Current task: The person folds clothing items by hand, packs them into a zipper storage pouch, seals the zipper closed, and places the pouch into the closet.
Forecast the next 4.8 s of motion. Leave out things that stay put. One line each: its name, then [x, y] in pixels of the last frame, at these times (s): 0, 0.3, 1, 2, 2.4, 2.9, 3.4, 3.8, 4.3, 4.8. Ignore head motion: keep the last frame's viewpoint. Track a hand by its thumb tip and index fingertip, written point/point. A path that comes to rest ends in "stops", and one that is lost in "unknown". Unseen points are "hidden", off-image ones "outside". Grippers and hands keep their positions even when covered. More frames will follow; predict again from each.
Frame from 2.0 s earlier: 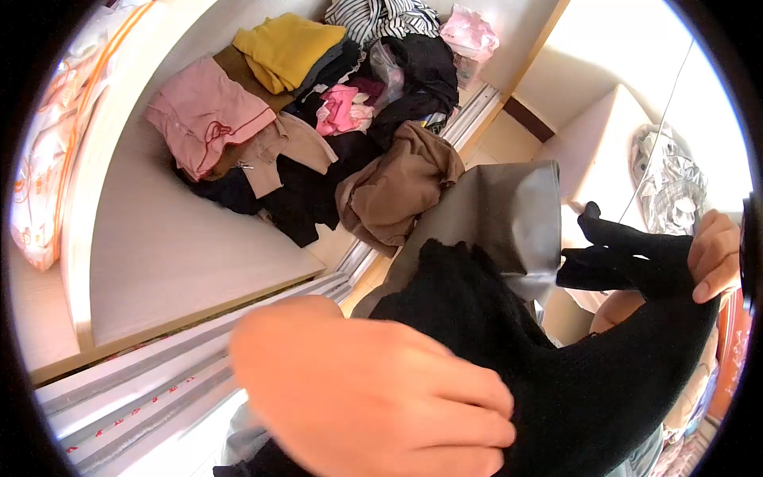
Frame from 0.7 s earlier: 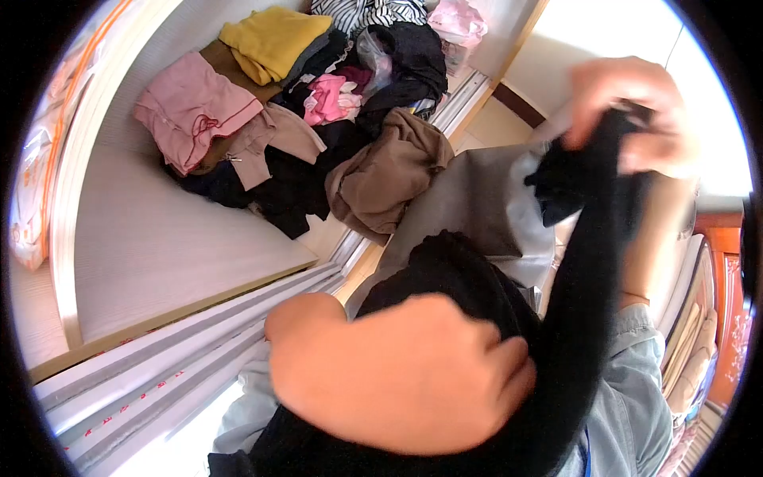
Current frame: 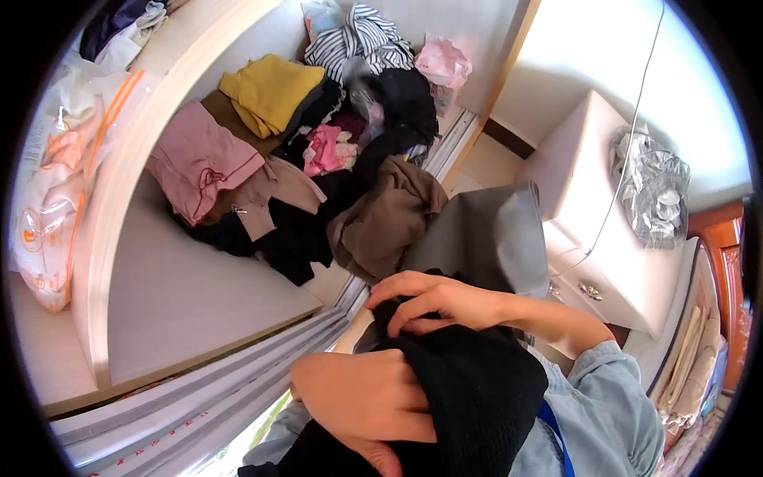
black knit garment: [459, 394] [369, 316] [474, 175] [462, 169] [466, 184] [459, 169] [415, 162] [443, 173] [452, 131] [427, 141]
left hand: [408, 456]/[444, 428] [428, 297]/[443, 268] [397, 179]/[417, 167] [383, 163]/[374, 152] [428, 200]/[409, 160] [415, 171]/[396, 134] [420, 177]/[372, 110] [364, 145]/[347, 139] [430, 184]/[374, 145] [357, 176]/[407, 156]
right hand: [404, 331]/[394, 325] [399, 342]/[384, 341] [408, 152]/[385, 126] [422, 165]/[403, 140] [415, 175]/[388, 149] [435, 168]/[409, 140] [420, 204]/[432, 95] [444, 134]/[462, 120] [452, 109]/[453, 103] [457, 131]/[450, 117]

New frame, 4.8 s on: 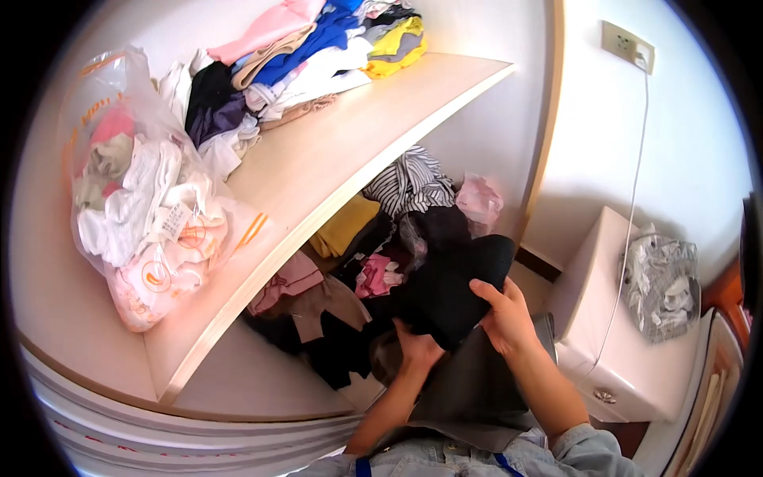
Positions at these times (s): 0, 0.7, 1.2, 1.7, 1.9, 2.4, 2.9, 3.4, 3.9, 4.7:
black knit garment: [451, 290] [333, 236] [343, 214] [336, 213] [326, 214] [335, 218] [348, 221] stops
brown garment: [386, 358] [386, 358] [386, 358] [386, 358] [386, 358] [386, 358] [413, 348] [386, 296] [427, 284] [417, 296]
left hand: [400, 306]/[441, 293] [287, 241]/[297, 246] [320, 210]/[311, 223] [337, 189]/[312, 187] [337, 198]/[315, 197] [356, 198]/[342, 192] [422, 315]/[407, 306] [377, 307]/[366, 299] [379, 348]/[359, 332] [279, 299]/[287, 277]
right hand: [473, 281]/[471, 267] [338, 273]/[335, 271] [419, 315]/[414, 311] [412, 332]/[410, 321] [412, 344]/[411, 332] [414, 346]/[415, 336] [447, 287]/[447, 277] [428, 285]/[441, 267] [446, 300]/[437, 291] [497, 259]/[505, 240]

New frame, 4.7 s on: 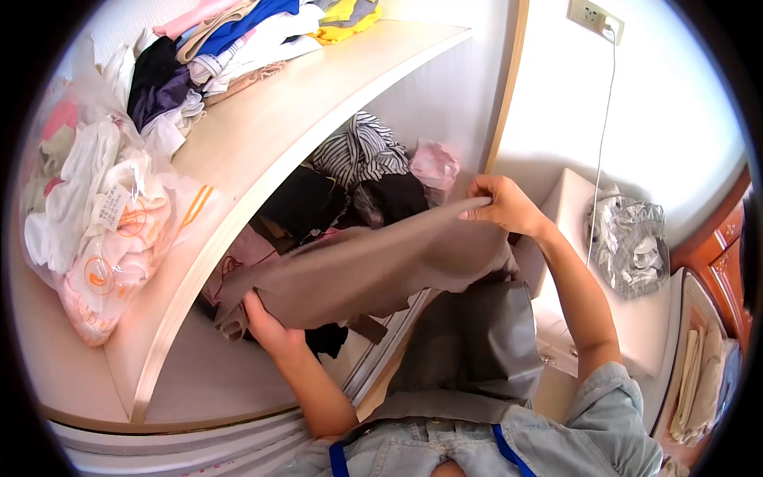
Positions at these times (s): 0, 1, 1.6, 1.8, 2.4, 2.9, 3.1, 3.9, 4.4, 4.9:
brown garment: [381, 265] [382, 289] [478, 317] [502, 311] [501, 308] [436, 303] [448, 277] [432, 239] [399, 244] [417, 236]
left hand: [235, 285]/[241, 260] [320, 279]/[325, 268] [373, 342]/[378, 292] [364, 343]/[355, 290] [434, 298]/[426, 266] [384, 287]/[357, 269] [362, 252]/[336, 233] [311, 180]/[286, 187] [368, 189]/[371, 192] [364, 203]/[338, 162]
right hand: [463, 220]/[469, 201] [441, 267]/[435, 255] [440, 291]/[378, 259] [440, 312]/[398, 281] [447, 275]/[410, 211] [495, 224]/[487, 212] [534, 187]/[525, 174] [491, 122]/[505, 133] [380, 231]/[393, 196] [448, 178]/[427, 131]

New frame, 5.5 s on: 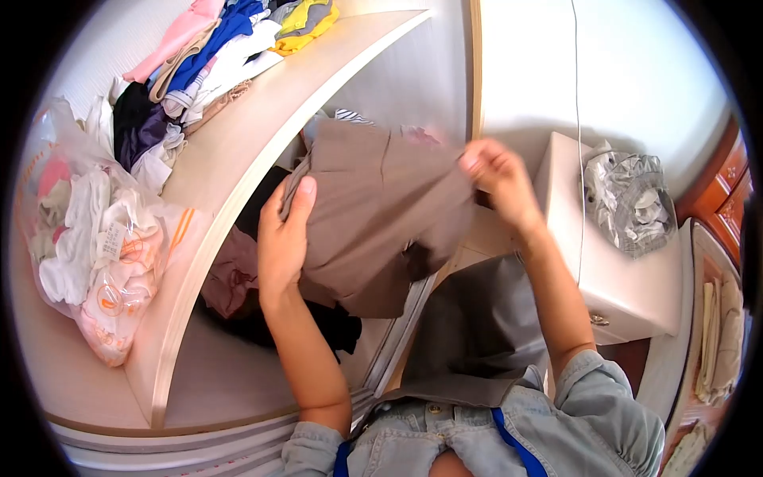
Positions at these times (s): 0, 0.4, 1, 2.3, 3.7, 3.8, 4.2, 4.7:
brown garment: [376, 215] [448, 221] [444, 293] [414, 293] [359, 275] [358, 271] [377, 235] [265, 199]
left hand: [312, 178]/[319, 168] [292, 214]/[318, 186] [252, 266]/[271, 231] [370, 235]/[396, 242] [338, 265]/[347, 261] [329, 259]/[344, 256] [338, 234]/[332, 243] [225, 199]/[225, 206]
right hand: [464, 158]/[459, 164] [444, 155]/[439, 162] [484, 251]/[473, 241] [446, 283]/[430, 281] [384, 246]/[386, 237] [382, 248]/[384, 243] [392, 219]/[400, 210] [382, 287]/[384, 266]

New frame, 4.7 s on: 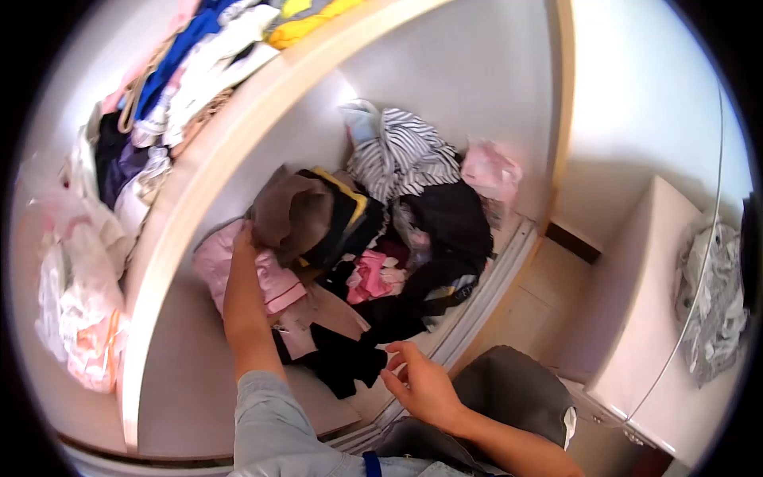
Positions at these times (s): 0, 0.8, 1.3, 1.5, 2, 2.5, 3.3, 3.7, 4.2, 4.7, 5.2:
brown garment: [290, 215] [295, 222] [271, 253] stops
thin black garment: [451, 233] [451, 233] [449, 235] [453, 238] [444, 242] [456, 231] [390, 349] [387, 336] stops
translucent zipper pouch: [411, 236] [411, 236] [411, 236] [411, 236] [411, 236] [411, 236] [422, 253] [410, 242] [415, 278] [438, 269] [438, 290]
left hand: [250, 207]/[254, 213] [339, 212]/[330, 200] [448, 277]/[442, 258] [443, 291]/[435, 283] [443, 323]/[433, 314] [403, 355]/[399, 349] [405, 373]/[385, 347] [405, 370]/[374, 343] [360, 307]/[325, 278] [368, 269]/[365, 262] [386, 254]/[372, 235]
right hand: [384, 376]/[395, 347] [395, 397]/[401, 381] [380, 404]/[381, 388] [396, 361]/[397, 339] [429, 251]/[456, 210] [472, 181]/[480, 183] [392, 244]/[416, 241] [410, 176]/[418, 179] [451, 201]/[461, 194] [500, 187]/[509, 183] [407, 259]/[403, 241]

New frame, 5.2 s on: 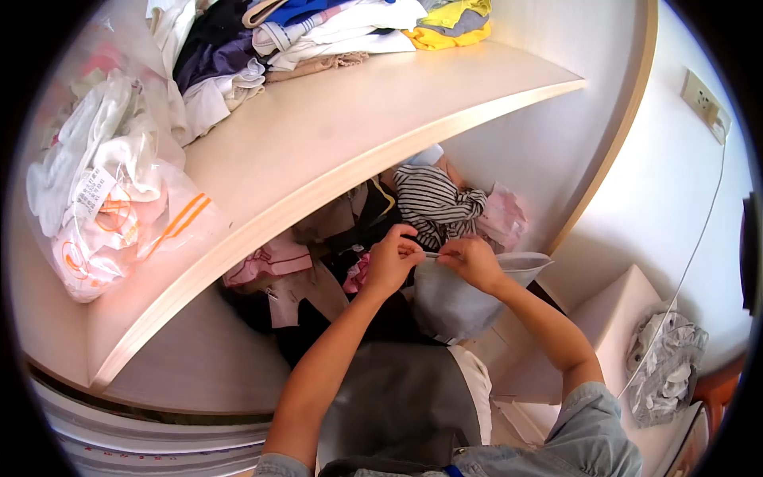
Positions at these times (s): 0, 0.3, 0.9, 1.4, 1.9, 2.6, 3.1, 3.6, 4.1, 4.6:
translucent zipper pouch: [463, 296] [464, 295] [463, 297] [463, 301] [461, 302] [438, 281] [459, 297] [461, 303] stops
left hand: [423, 254]/[416, 234] [423, 256]/[419, 252] [419, 256]/[415, 250] [422, 255]/[416, 252] [420, 258]/[416, 255] [358, 246]/[356, 244] [410, 254]/[408, 252] [431, 265]/[420, 250] [446, 273]/[424, 262] [449, 278]/[429, 266]
right hand: [440, 264]/[440, 249] [431, 255]/[432, 250] [429, 256]/[434, 250] [423, 252]/[428, 246] [428, 256]/[433, 250] [544, 235]/[543, 231] [428, 251]/[431, 245] [431, 252]/[433, 251] [446, 256]/[444, 262] [451, 263]/[449, 271]

